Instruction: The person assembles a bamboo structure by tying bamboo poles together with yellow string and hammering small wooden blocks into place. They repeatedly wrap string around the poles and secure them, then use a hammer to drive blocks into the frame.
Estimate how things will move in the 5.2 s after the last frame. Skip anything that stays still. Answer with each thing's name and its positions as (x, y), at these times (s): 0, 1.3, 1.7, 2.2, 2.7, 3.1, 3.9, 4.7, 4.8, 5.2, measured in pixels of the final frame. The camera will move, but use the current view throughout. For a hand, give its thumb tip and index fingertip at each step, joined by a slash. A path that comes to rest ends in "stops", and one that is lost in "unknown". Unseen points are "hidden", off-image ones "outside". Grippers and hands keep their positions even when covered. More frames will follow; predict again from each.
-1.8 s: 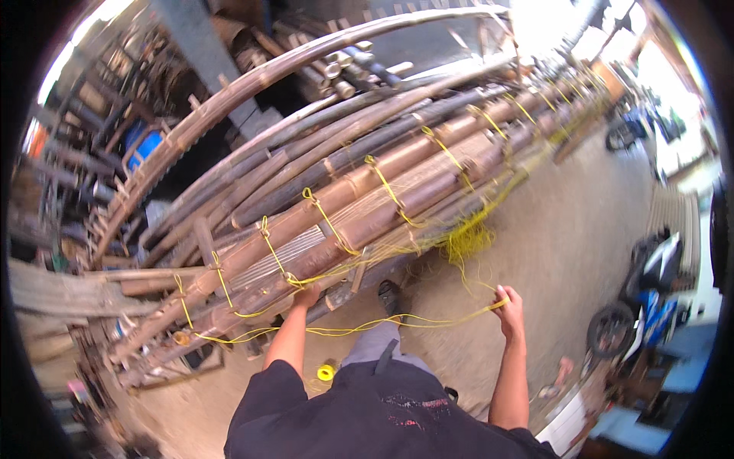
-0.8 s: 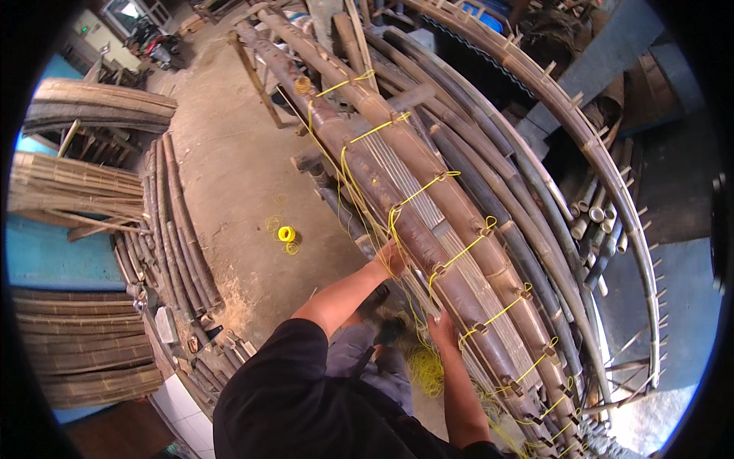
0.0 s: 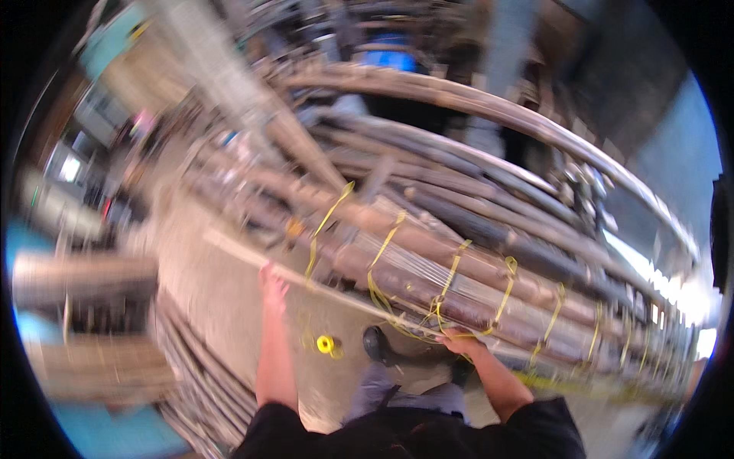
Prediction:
long split bamboo strip: (356, 304) (351, 326) (268, 292) (192, 281) (215, 302) (214, 294) (276, 384) (386, 415) (394, 435) (451, 454)
left hand: (275, 266)/(272, 261) (223, 236)/(233, 233) (202, 216)/(214, 216) (176, 206)/(187, 207) (136, 197)/(146, 198) (110, 182)/(120, 183) (248, 351)/(263, 360) (302, 335)/(296, 310) (311, 361)/(307, 331) outside/(472, 436)
right hand: (437, 338)/(442, 335) (238, 306)/(234, 295) (143, 252)/(150, 245) (178, 292)/(192, 270) (244, 335)/(256, 332) (266, 358)/(278, 360) outside outside outside outside

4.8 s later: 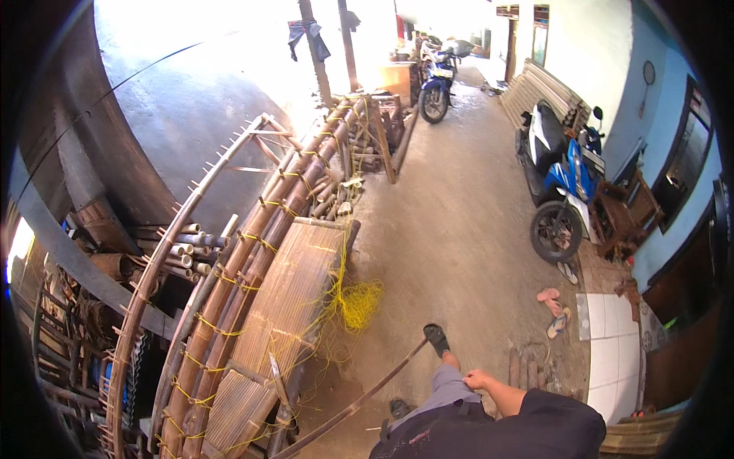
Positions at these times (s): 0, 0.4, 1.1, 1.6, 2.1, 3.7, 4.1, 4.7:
long split bamboo strip: (312, 436) (264, 403) (408, 259) (405, 356) (265, 397) (266, 209) (272, 209) (240, 303)
left hand: outside (267, 383)/(262, 385) (386, 317)/(382, 323) (385, 361)/(379, 377) (257, 391)/(277, 398) (182, 360)/(184, 368) (188, 347)/(192, 346) (226, 323)/(227, 323)
right hand: (460, 380)/(463, 377) (401, 278)/(399, 276) (454, 78)/(462, 73) (471, 226)/(477, 224) (414, 121)/(407, 98) (283, 173)/(289, 175) (281, 188)/(287, 190) (293, 185)/(302, 175)

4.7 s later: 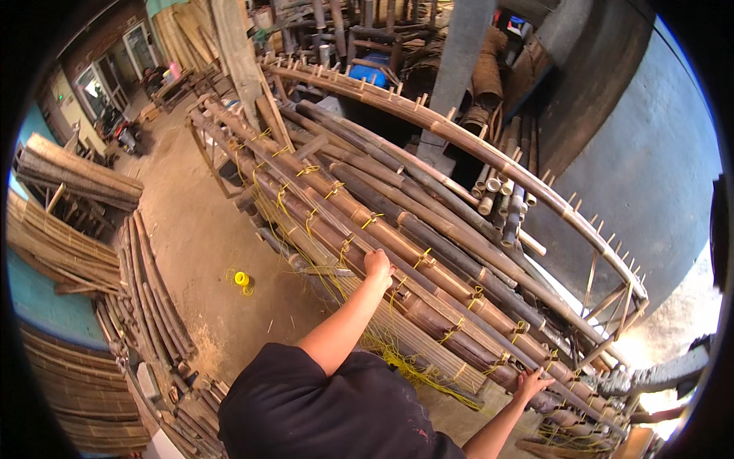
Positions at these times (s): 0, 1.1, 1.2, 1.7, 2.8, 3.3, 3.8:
long split bamboo strip: (407, 271) (563, 385) (581, 410) (586, 407) (609, 427) (606, 426) (608, 420)
left hand: (382, 249)/(384, 249) (573, 371)/(581, 354) (589, 418)/(599, 405) (613, 434)/(620, 423) (605, 440)/(606, 434) (604, 441)/(605, 436) (606, 435)/(608, 430)
right hand: (542, 367)/(553, 378) outside outside outside (601, 456)/(603, 450) (604, 449)/(607, 445) (605, 449)/(606, 446)

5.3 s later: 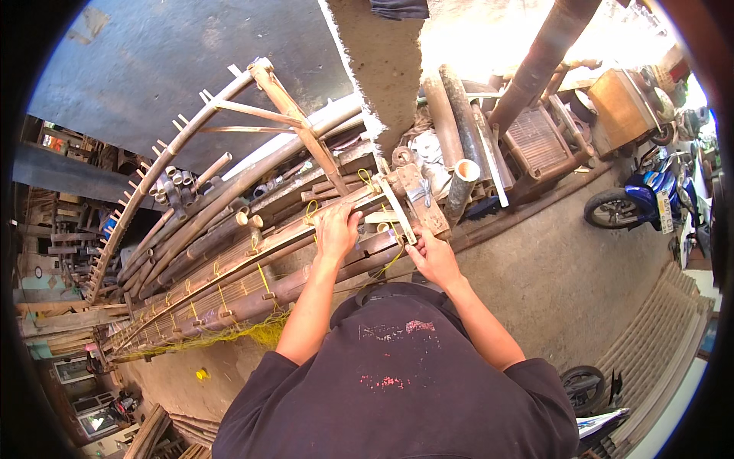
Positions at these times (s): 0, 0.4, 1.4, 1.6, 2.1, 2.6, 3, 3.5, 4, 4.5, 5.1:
long split bamboo strip: (255, 259) (253, 260) (251, 261) (253, 259) (248, 264) (246, 260) (247, 259) (247, 264) (249, 267) (236, 263) (236, 263)
length of yellow string with end loop: (399, 248) (399, 248) (399, 248) (399, 248) (399, 248) (399, 231) (399, 231) (396, 219) (396, 222) stops
left hand: (359, 215)/(352, 207) (362, 214)/(353, 208) (361, 208)/(358, 196) (362, 209)/(364, 193) (361, 210)/(367, 192) (361, 212)/(372, 191) (364, 209)/(371, 196) (358, 210)/(362, 195) (358, 222)/(362, 206) (366, 181)/(362, 169) (385, 178)/(385, 185)
right hand: (409, 249)/(415, 234) (409, 248)/(415, 232) (410, 247)/(416, 233) (412, 240)/(416, 229) (396, 211)/(402, 195) (372, 190)/(390, 179) (372, 188)/(390, 178) (398, 198)/(401, 189) (390, 205)/(401, 199) (391, 204)/(401, 196) (397, 214)/(407, 215)

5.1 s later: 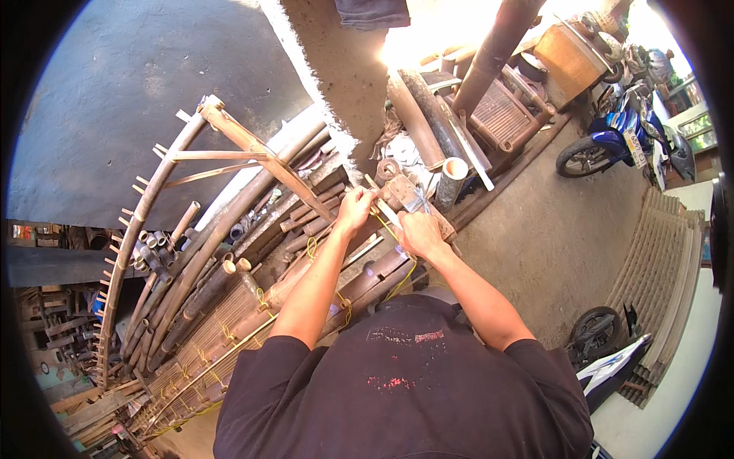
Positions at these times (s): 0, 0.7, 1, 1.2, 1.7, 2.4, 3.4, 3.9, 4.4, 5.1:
large knife with wooden handle: hidden hidden hidden hidden hidden (198, 440) (203, 415) (205, 406) (263, 448) (309, 446)
length of yellow string with end loop: (397, 238) (396, 236) (382, 225) (410, 259) stops
left hand: (372, 194)/(373, 200) (368, 184)/(370, 185) (340, 232)/(325, 221) (330, 339)/(320, 333) (341, 430)/(337, 426) (343, 458)/(347, 456) outside (211, 447)/(214, 448) (196, 412)/(198, 413) (254, 416)/(256, 408)
right hand: (396, 227)/(405, 225) (431, 199)/(425, 198) (401, 229)/(394, 233) (359, 293)/(357, 296) (314, 414)/(317, 411) (256, 448)/(256, 444) (214, 400)/(216, 397) (213, 405)/(218, 401) (270, 447)/(274, 452) (308, 446)/(319, 442)

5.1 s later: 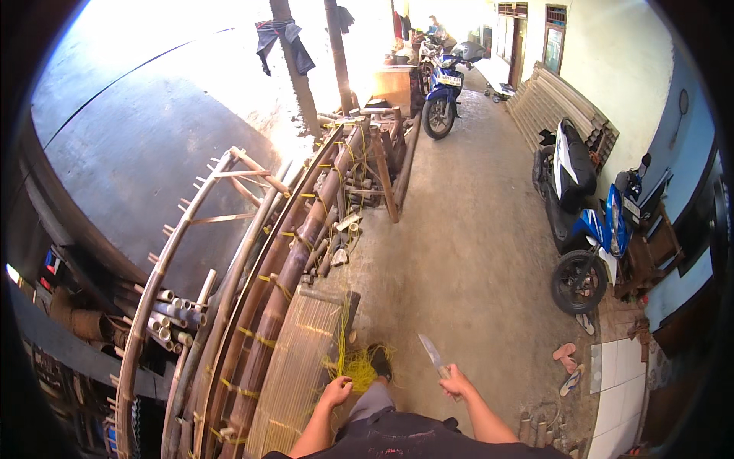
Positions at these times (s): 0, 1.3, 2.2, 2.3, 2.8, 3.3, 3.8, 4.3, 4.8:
large knife with wooden handle: (437, 363) (372, 154) (368, 146) (366, 146) (365, 141) (366, 135) (354, 113) (349, 120) (350, 126)
left hand: (351, 383)/(348, 378) (350, 133)/(342, 130) (347, 130)/(346, 126) (348, 130)/(347, 128) (350, 132)/(347, 132) (350, 133)/(347, 132) (357, 126)/(347, 127) (350, 131)/(343, 135) (346, 135)/(344, 139)
right hand: (440, 380)/(447, 368) (373, 146)/(367, 151) (374, 149)/(366, 156) (371, 149)/(363, 155) (368, 143)/(360, 150) (370, 139)/(365, 146) (369, 112)/(368, 113) (358, 112)/(355, 116) (359, 120)/(355, 124)

